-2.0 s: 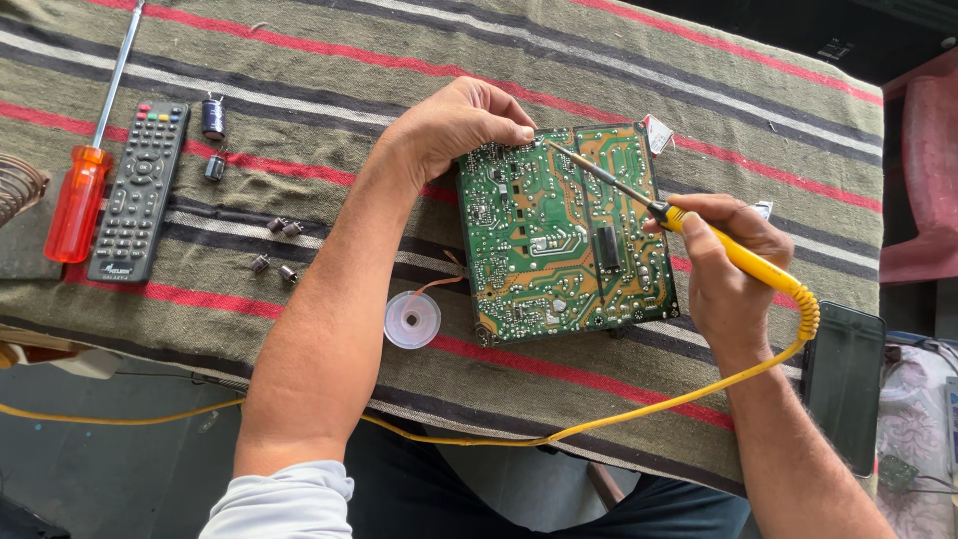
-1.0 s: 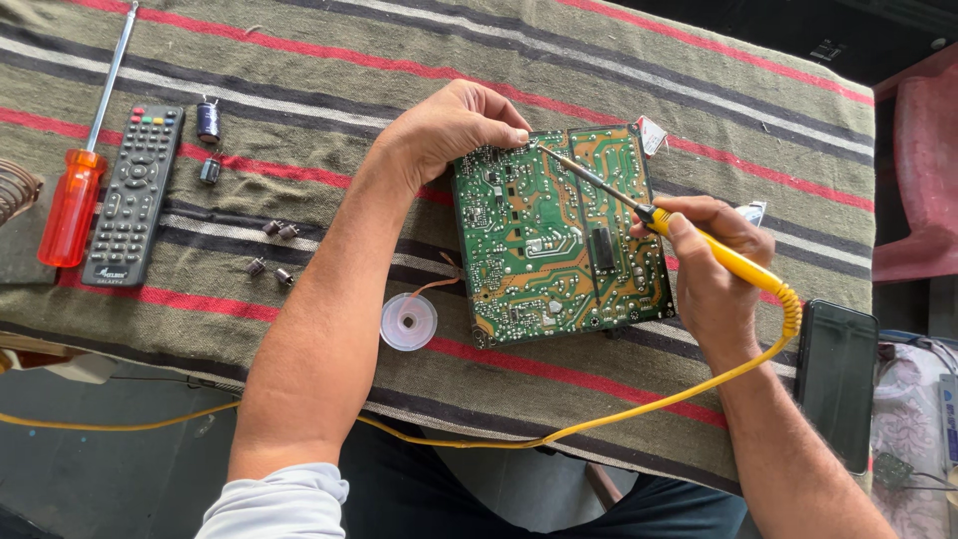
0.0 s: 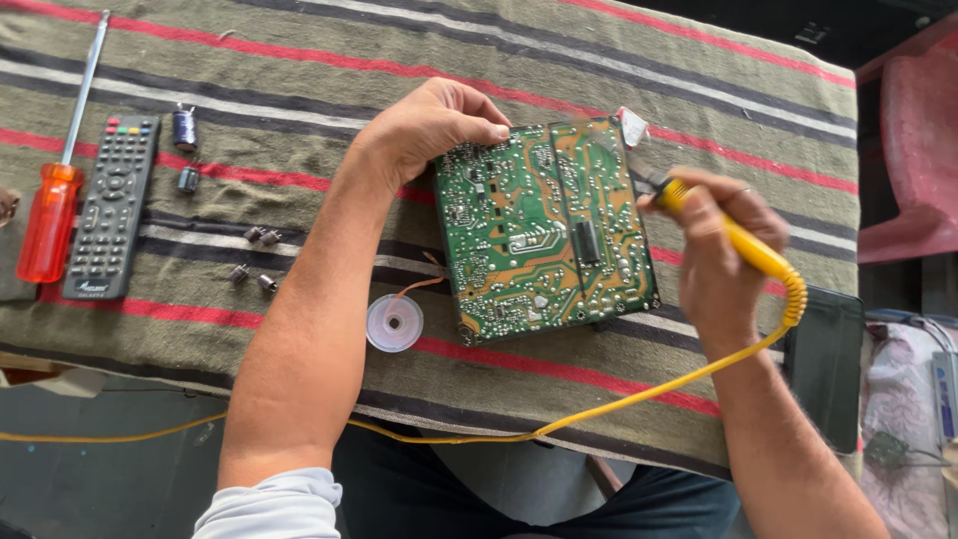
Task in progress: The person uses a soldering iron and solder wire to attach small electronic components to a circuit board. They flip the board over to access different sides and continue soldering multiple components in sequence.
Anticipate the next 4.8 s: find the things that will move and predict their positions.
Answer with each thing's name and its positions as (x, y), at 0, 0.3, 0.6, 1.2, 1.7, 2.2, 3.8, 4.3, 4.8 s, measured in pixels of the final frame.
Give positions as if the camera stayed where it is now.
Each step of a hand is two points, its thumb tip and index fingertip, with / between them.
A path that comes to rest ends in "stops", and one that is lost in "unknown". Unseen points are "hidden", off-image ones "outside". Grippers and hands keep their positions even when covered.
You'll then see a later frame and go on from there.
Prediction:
yellow soldering iron: (704, 214) (855, 186) (776, 194) (819, 175) (813, 168) (751, 152) hidden hidden hidden
black-framed eyeglasses: (728, 212) (728, 212) (733, 250) (770, 250) (757, 227) (698, 182) hidden hidden hidden
left hand: (508, 136)/(511, 130) (503, 136)/(507, 135) (497, 135)/(504, 139) (613, 200)/(636, 167) (648, 260)/(696, 234) (632, 203)/(640, 175) unknown
right hand: (696, 191)/(677, 176) (841, 168)/(834, 136) (722, 198)/(761, 176) (735, 179)/(792, 149) (742, 158)/(785, 140) (678, 190)/(706, 155) unknown

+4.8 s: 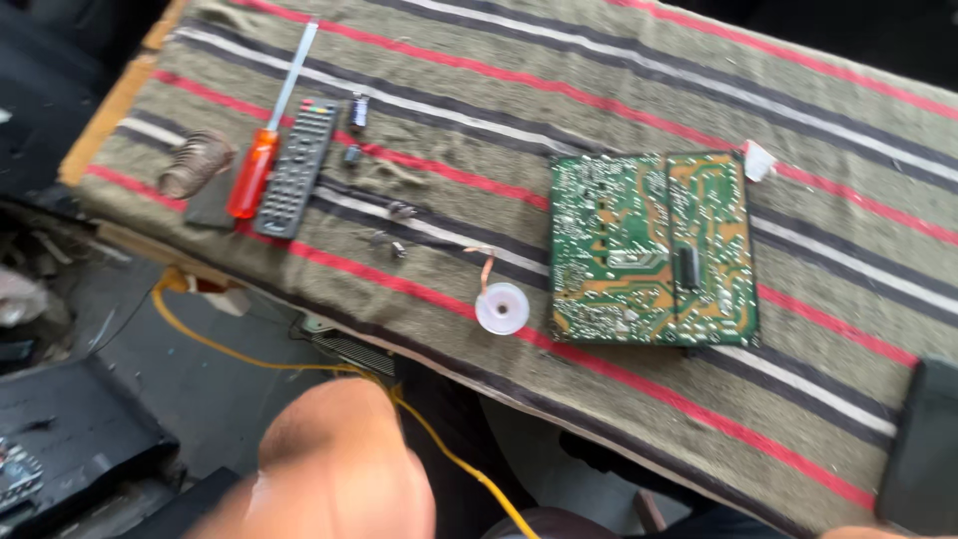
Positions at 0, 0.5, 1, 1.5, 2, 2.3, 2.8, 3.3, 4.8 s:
yellow soldering iron: hidden (908, 310) (886, 224) (850, 206) (793, 212) (790, 214) (790, 220) (851, 218) (790, 279)
small black capacitor: (352, 156) (352, 156) (351, 146) (483, 119) (611, 145) (687, 160) (694, 151) (702, 142) (669, 102)
left hand: (401, 495)/(409, 474) (367, 200)/(373, 195) (365, 155)/(345, 144) (505, 121)/(503, 121) (729, 175)/(744, 172) (698, 165)/(729, 161) (728, 199)/(741, 197) (703, 157)/(720, 137) (672, 116)/(684, 95)
right hand: outside/(902, 487) (909, 255)/(882, 218) (854, 212)/(839, 186) (806, 200)/(816, 169) (737, 214)/(744, 192) (732, 215)/(744, 184) (737, 216)/(744, 202) (847, 244)/(859, 174) (775, 272)/(781, 239)

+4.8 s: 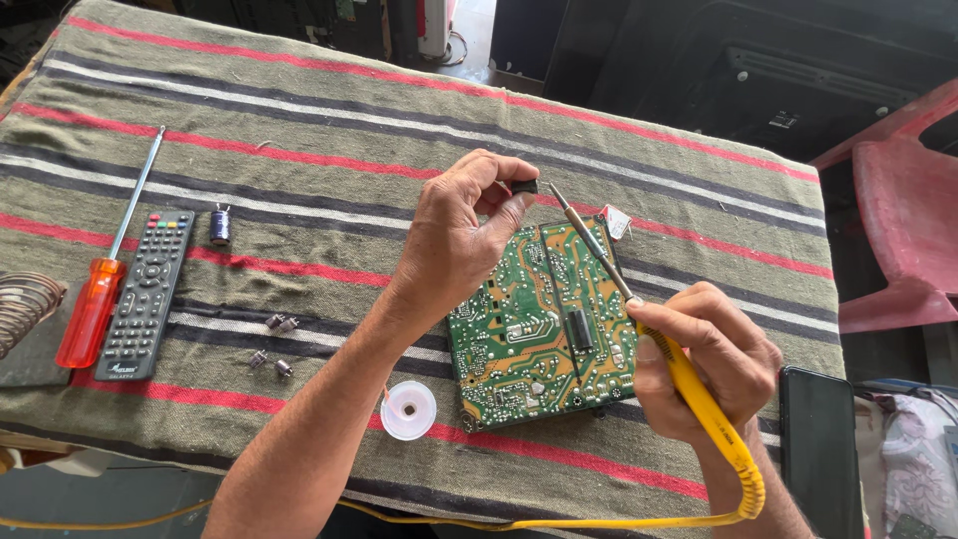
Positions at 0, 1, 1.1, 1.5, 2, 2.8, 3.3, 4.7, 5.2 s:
yellow soldering iron: (659, 335) (697, 301) (697, 301) (704, 300) (656, 280) (516, 351) (713, 334) (789, 273) (794, 277)
circuit board: (545, 323) (545, 323) (545, 323) (545, 323) (545, 323) (544, 315) (584, 243) (632, 249) (629, 248)
small black capacitor: (524, 187) (526, 181) (526, 181) (524, 180) (478, 171) (452, 191) (455, 121) (579, 248) (579, 253)
left hand: (530, 199)/(536, 180) (529, 195)/(534, 174) (529, 196)/(534, 174) (527, 195)/(530, 173) (483, 186)/(484, 170) (460, 194)/(458, 192) (453, 131)/(459, 114) (583, 259)/(578, 240) (583, 265)/(569, 252)
right hand: (646, 328)/(642, 301) (731, 291)/(693, 278) (730, 290)/(693, 278) (741, 290)/(700, 279) (650, 297)/(651, 253) (477, 438)/(495, 357) (670, 347)/(680, 324) (767, 254)/(777, 248) (771, 256)/(781, 255)

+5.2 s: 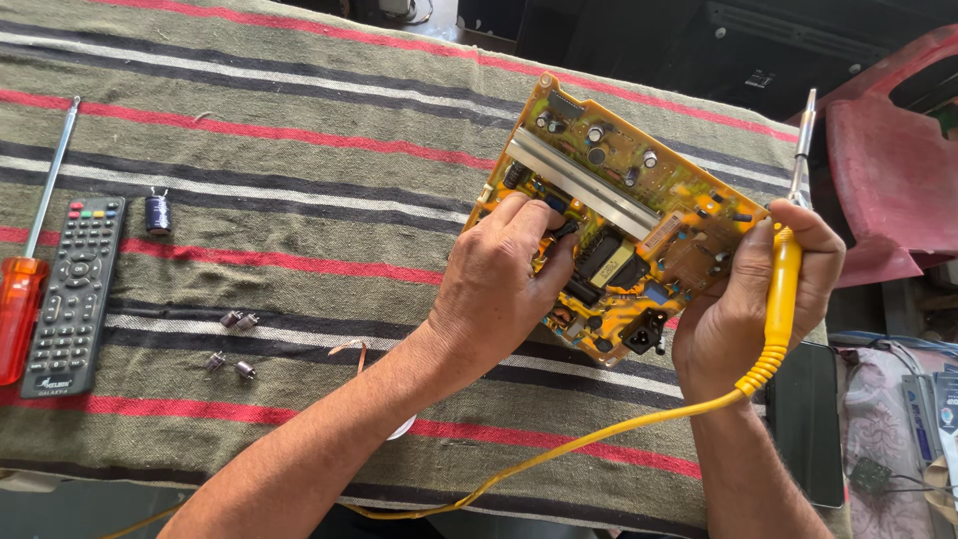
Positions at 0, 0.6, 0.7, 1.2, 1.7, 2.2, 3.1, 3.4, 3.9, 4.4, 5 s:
yellow soldering iron: (787, 247) (792, 245) (792, 245) (792, 254) (792, 261) (793, 268) (784, 272) (781, 271) (778, 270) (778, 265) (777, 259)
right hand: (764, 226)/(775, 225) (771, 225)/(782, 223) (770, 227)/(787, 221) (774, 233)/(790, 227) (773, 242)/(787, 237) (775, 253)/(790, 244) (769, 257)/(779, 253) (766, 256)/(778, 249) (760, 250)/(767, 250) (758, 246)/(760, 250) (755, 240)/(762, 241)

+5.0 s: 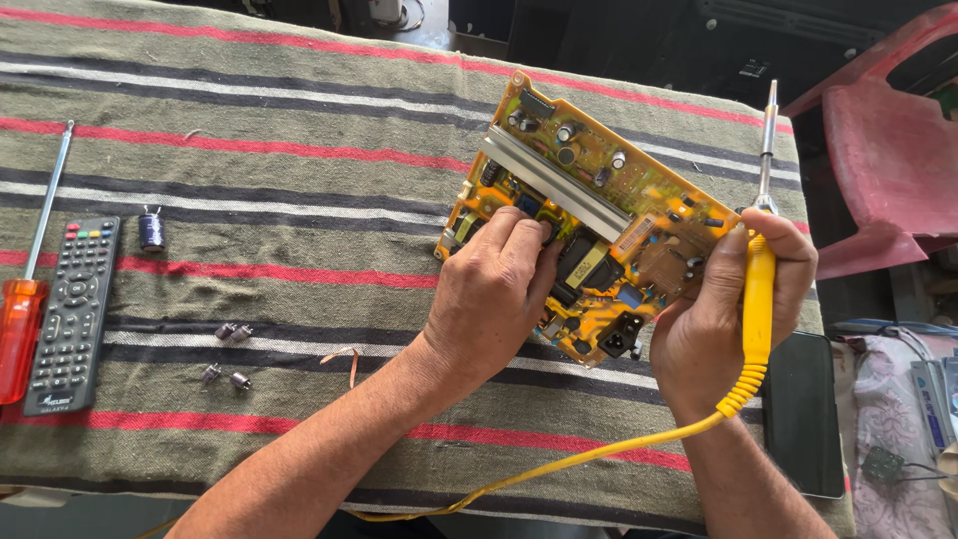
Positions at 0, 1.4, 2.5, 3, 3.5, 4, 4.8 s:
yellow soldering iron: (760, 252) (760, 249) (637, 379) (479, 429) (641, 241) (634, 253) (607, 261)
circuit board: (590, 222) (590, 225) (481, 308) (453, 324) (530, 251) (541, 271) (541, 275)
left hand: (554, 246)/(541, 237) (547, 235)/(542, 224) (425, 303)/(483, 315) (367, 331)/(407, 317) (451, 260)/(470, 242) (472, 280)/(496, 265) (484, 290)/(510, 277)
right hand: (739, 234)/(744, 234) (739, 226)/(742, 229) (550, 426)/(600, 389) (427, 511)/(446, 462) (564, 266)/(607, 241) (557, 279)/(596, 260) (541, 290)/(570, 267)

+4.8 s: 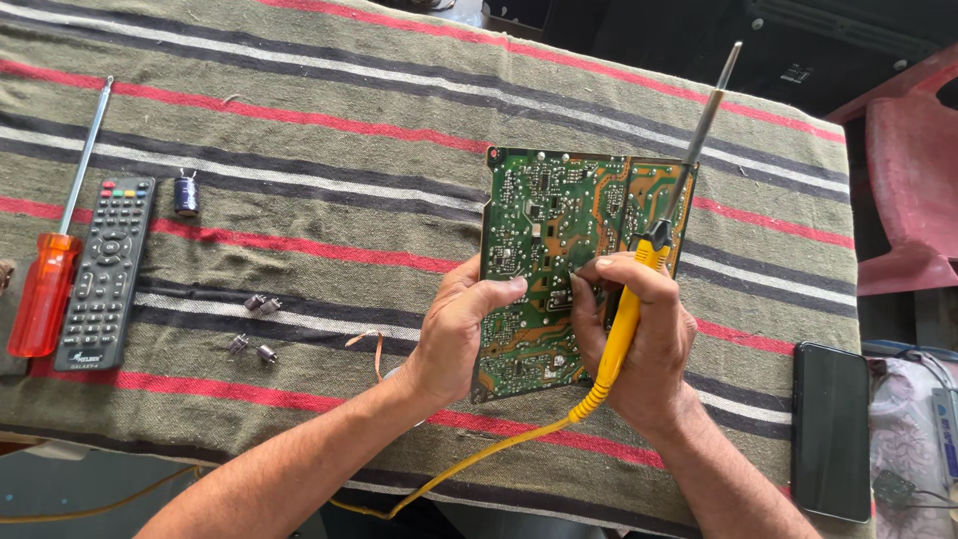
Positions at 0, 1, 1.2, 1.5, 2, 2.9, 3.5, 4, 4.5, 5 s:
yellow soldering iron: (648, 260) (645, 253) (643, 253) (637, 248) (635, 237) (806, 325) (744, 343) stops
circuit board: (576, 269) (574, 271) (574, 273) (567, 273) (563, 274) (500, 229) (508, 233) (513, 232) stops
left hand: (517, 281)/(543, 269) (515, 286)/(545, 274) (513, 287)/(542, 277) (510, 284)/(537, 272) (504, 281)/(529, 268) (431, 213)/(452, 213) (438, 215)/(462, 217) (443, 215)/(467, 218) stops
right hand: (574, 285)/(610, 264) (572, 283)/(607, 263) (569, 282)/(605, 263) (573, 276)/(602, 257) (568, 269)/(599, 248) (814, 338)/(802, 292) (775, 339)/(730, 317) stops

